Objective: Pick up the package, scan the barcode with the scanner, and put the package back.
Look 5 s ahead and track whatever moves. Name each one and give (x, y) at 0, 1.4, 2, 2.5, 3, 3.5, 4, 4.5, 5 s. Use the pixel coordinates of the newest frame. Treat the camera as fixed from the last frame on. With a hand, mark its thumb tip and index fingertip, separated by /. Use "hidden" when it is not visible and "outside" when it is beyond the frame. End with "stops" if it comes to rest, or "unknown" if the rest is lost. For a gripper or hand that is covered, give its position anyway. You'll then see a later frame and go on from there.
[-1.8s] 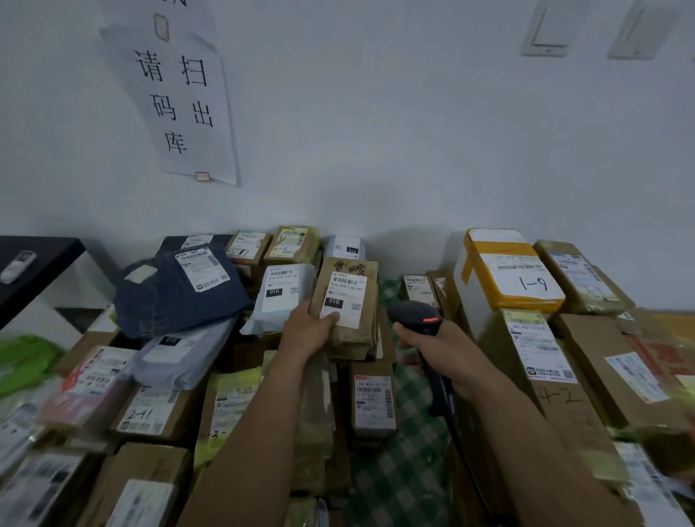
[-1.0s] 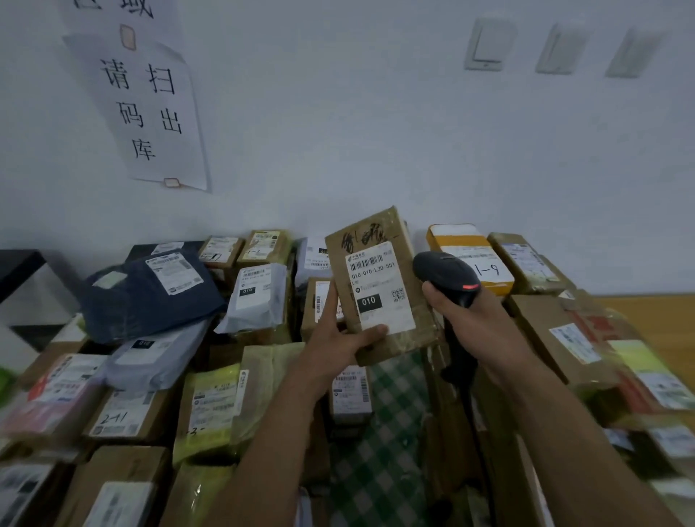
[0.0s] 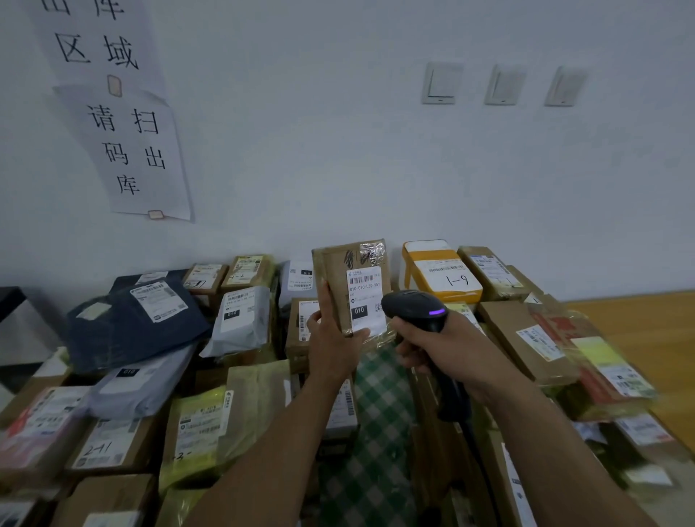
black handheld barcode scanner: (416, 311) (446, 313) (442, 314) (420, 347) (412, 367) (430, 360) (437, 375) (436, 385) (455, 374)
brown box with handwriting and 010 label: (355, 293) (389, 350) stops
small brown box with red-marked label: (341, 409) (341, 409) (341, 409) (347, 397) (360, 390) (392, 374) (376, 351) (376, 348) (387, 364)
left hand: (367, 331)/(317, 283) (399, 372)/(379, 354) (376, 379)/(369, 352) (362, 405)/(314, 389) (363, 402)/(339, 386) (395, 400)/(362, 357) (388, 377)/(344, 325) (383, 375)/(349, 330) (390, 384)/(354, 343)
right hand: (394, 317)/(394, 311) (430, 316)/(433, 313) (425, 317)/(427, 317) (398, 349)/(402, 340) (390, 369)/(393, 356) (409, 365)/(411, 357) (413, 380)/(415, 368) (410, 392)/(415, 376) (433, 380)/(435, 375)

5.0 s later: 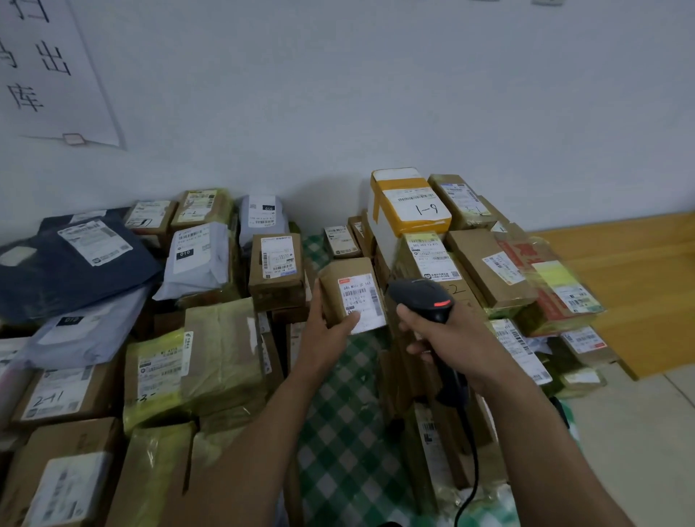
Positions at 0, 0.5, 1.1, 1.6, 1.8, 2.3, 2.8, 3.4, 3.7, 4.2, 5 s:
black handheld barcode scanner: (421, 300) (435, 300) (430, 305) (429, 309) (427, 309) (426, 312) (401, 314) (376, 338) (374, 343) (382, 352) (390, 362)
small brown box with red-marked label: (354, 296) (369, 332) (363, 337) (366, 339) (364, 337) (365, 329) (357, 329) stops
small brown box with white label: (295, 343) (295, 343) (295, 343) (295, 343) (295, 343) (295, 343) (305, 339) (315, 343) (322, 354) (337, 365) (342, 346)
left hand: (357, 315)/(320, 277) (368, 350)/(345, 317) (371, 359)/(355, 330) (370, 374)/(347, 323) (366, 364)/(350, 328) (370, 357)/(353, 331) (327, 363)/(319, 348) (344, 360)/(292, 364) (341, 377)/(298, 372) (357, 392)/(306, 368) (350, 359)/(312, 330)
right hand: (399, 307)/(401, 303) (413, 307)/(418, 306) (406, 310)/(421, 297) (403, 315)/(421, 299) (403, 315)/(424, 295) (397, 318)/(440, 290) (376, 326)/(400, 303) (356, 351)/(366, 333) (352, 351)/(362, 338) (363, 360)/(368, 354) (369, 375)/(372, 357)

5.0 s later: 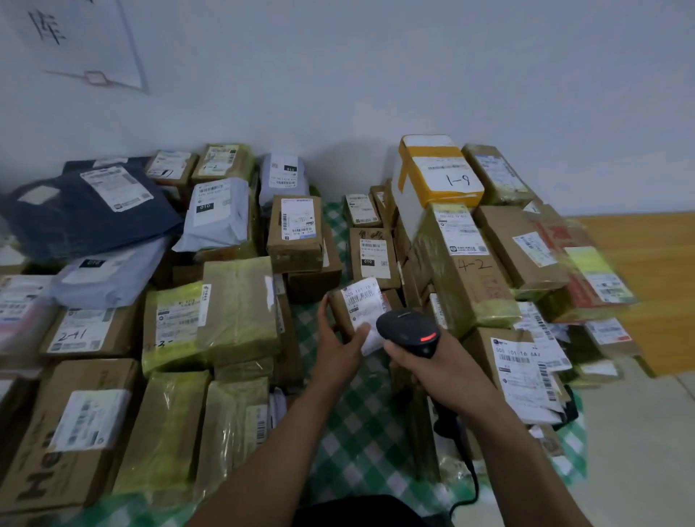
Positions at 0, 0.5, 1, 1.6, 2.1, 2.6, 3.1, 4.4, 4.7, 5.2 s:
black handheld barcode scanner: (409, 331) (407, 332) (403, 334) (432, 329) (421, 337) (404, 290) (387, 270) (422, 262) (418, 271) (403, 273)
small brown box with white label: (359, 312) (358, 310) (353, 314) (369, 368) (377, 352) stops
brown box with blue-striped label: (296, 226) (296, 226) (296, 226) (296, 226) (296, 226) (296, 226) (307, 221) (369, 243) (363, 232) (344, 224)
left hand: (365, 327)/(328, 295) (370, 324)/(328, 292) (363, 326)/(323, 295) (370, 371)/(353, 345) (374, 352)/(357, 340) (343, 251)/(327, 234) (329, 238)/(266, 205) (367, 291)/(339, 260) (347, 271)/(324, 246) (329, 261)/(308, 239)
right hand: (386, 343)/(390, 326) (382, 343)/(388, 333) (376, 343)/(383, 322) (410, 339)/(416, 325) (402, 349)/(407, 335) (385, 295)/(391, 280) (369, 278)/(376, 263) (398, 271)/(406, 256) (397, 280)/(404, 262) (381, 281)/(385, 268)

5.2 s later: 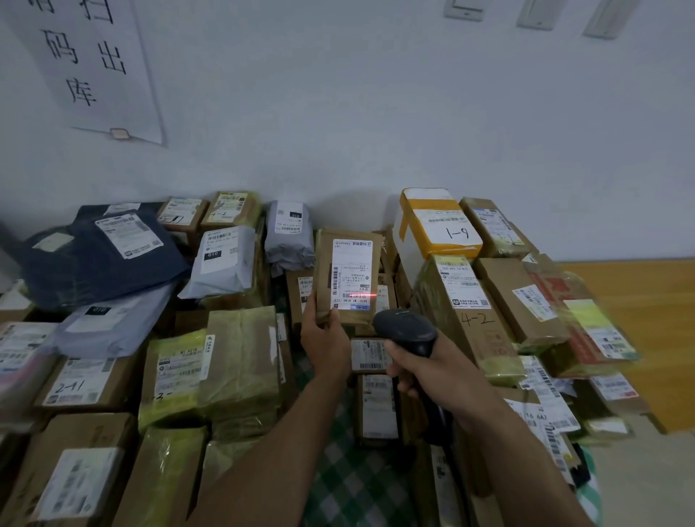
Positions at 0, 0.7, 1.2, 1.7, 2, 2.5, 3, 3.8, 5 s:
black handheld barcode scanner: (407, 331) (416, 258) (420, 256) (414, 256) (408, 266) (393, 277) (398, 276) (432, 294) (403, 286)
brown box with blue-striped label: (349, 277) (350, 229) (370, 240) (373, 231) stops
brown box with 231 label: (301, 297) (301, 297) (301, 297) (301, 297) (301, 297) (324, 263) (330, 248) (373, 284) (346, 269)
left hand: (333, 312)/(313, 290) (342, 257)/(343, 244) (367, 256)/(359, 251) (363, 252)/(358, 239) (347, 287)/(338, 277) (337, 304)/(291, 301) (330, 297)/(305, 285) (377, 329)/(341, 288) (348, 302)/(310, 275)
right hand: (386, 340)/(390, 326) (398, 263)/(397, 262) (403, 260)/(404, 255) (398, 259)/(399, 254) (391, 267)/(392, 266) (376, 281)/(377, 276) (381, 280)/(381, 277) (411, 301)/(424, 284) (382, 295)/(386, 281)

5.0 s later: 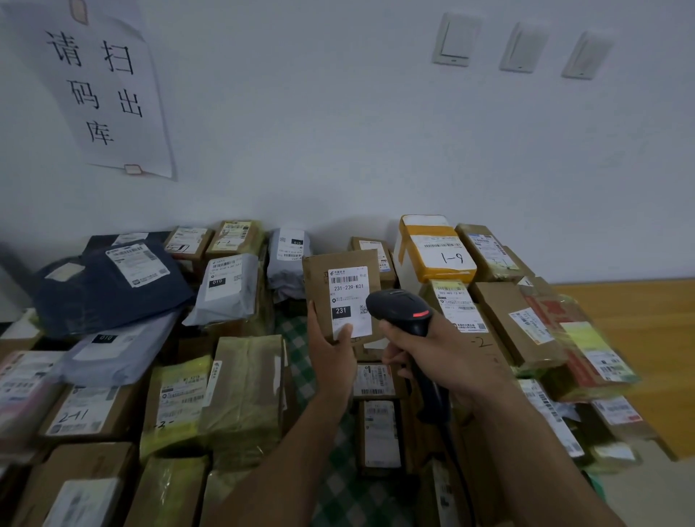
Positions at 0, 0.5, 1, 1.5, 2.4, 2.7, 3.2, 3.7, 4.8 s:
black handheld barcode scanner: (401, 312) (432, 314) (424, 313) (368, 260) (351, 270) (359, 262) (414, 276) (424, 307) (411, 337)
brown box with 231 label: (345, 297) (365, 310) (378, 298) stops
grey mailer bag with 010 label: (289, 255) (289, 255) (289, 255) (291, 254) (302, 266) (304, 255) (356, 275) (358, 305) (348, 292)
left hand: (348, 328)/(311, 301) (359, 330)/(342, 312) (374, 307)/(364, 307) (318, 273)/(309, 266) (284, 270)/(282, 263) (287, 256)/(288, 248) (319, 288)/(318, 273) (337, 338)/(330, 318) (343, 329)/(325, 303)
right hand: (381, 320)/(384, 307) (413, 319)/(413, 315) (404, 318)/(406, 313) (352, 265)/(352, 262) (338, 275)/(339, 268) (343, 266)/(344, 261) (378, 278)/(404, 268) (390, 325)/(413, 295) (388, 346)/(402, 324)

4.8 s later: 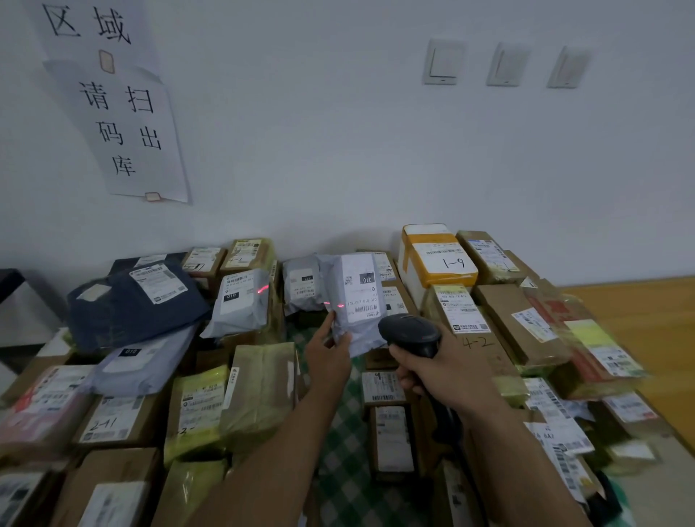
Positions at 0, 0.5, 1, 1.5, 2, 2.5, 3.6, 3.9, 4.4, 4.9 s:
black handheld barcode scanner: (412, 336) (415, 337) (439, 365) (419, 358) (375, 279) (369, 281) (392, 251) (422, 270) (447, 309) (423, 370)
grey mailer bag with 010 label: (354, 300) (352, 302) (386, 393) (388, 391) (387, 398) stops
grey mailer bag with 231 label: (302, 284) (302, 284) (302, 284) (302, 284) (300, 269) (302, 270) (337, 229) (364, 262) (389, 315) (332, 296)
left hand: (350, 334)/(332, 310) (348, 334)/(330, 312) (372, 415)/(361, 394) (375, 409)/(380, 405) (323, 283)/(317, 287) (318, 291)/(301, 277) (351, 265)/(324, 242) (374, 294)/(356, 264) (370, 329)/(338, 300) (326, 311)/(306, 292)
right hand: (390, 345)/(403, 324) (395, 348)/(403, 330) (419, 373)/(422, 365) (401, 367)/(400, 355) (360, 285)/(361, 283) (356, 285)/(358, 283) (373, 247)/(386, 242) (385, 286)/(405, 262) (419, 335)/(437, 301) (402, 386)/(413, 359)

